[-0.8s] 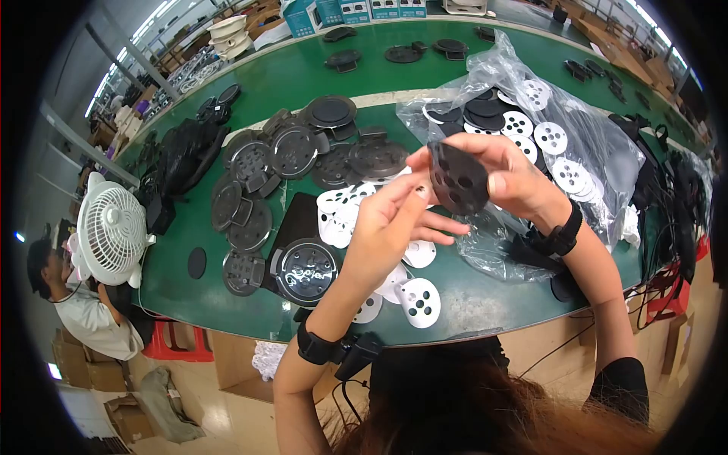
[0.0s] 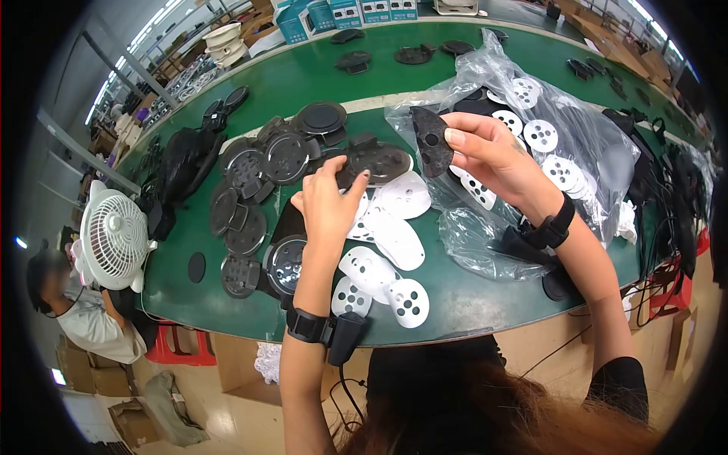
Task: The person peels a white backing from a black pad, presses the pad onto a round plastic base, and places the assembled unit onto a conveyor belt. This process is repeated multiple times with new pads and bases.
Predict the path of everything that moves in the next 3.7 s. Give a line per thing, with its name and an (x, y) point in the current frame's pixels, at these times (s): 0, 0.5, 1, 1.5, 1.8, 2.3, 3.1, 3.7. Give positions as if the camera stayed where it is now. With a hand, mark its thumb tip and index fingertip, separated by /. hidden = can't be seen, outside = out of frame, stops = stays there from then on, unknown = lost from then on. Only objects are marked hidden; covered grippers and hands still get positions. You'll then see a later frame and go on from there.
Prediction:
black perforated pad: (430, 141) (428, 145) (451, 130) (433, 148) (423, 162) (409, 189) (413, 191) (421, 203)
round translucent dark plastic base: (379, 163) (381, 164) (346, 171) (360, 184) (371, 191) (394, 215) (409, 210) (414, 198)
left hand: (363, 175)/(345, 163) (353, 175)/(350, 155) (333, 159)/(327, 146) (345, 163)/(349, 140) (376, 184)/(341, 140) (385, 201)/(343, 154) (390, 210)/(350, 180) (376, 183)/(363, 165)
right hand: (453, 135)/(429, 127) (447, 138)/(427, 130) (477, 120)/(446, 112) (456, 148)/(429, 123) (449, 164)/(418, 136) (436, 186)/(412, 161) (436, 194)/(419, 170) (422, 239)/(414, 167)

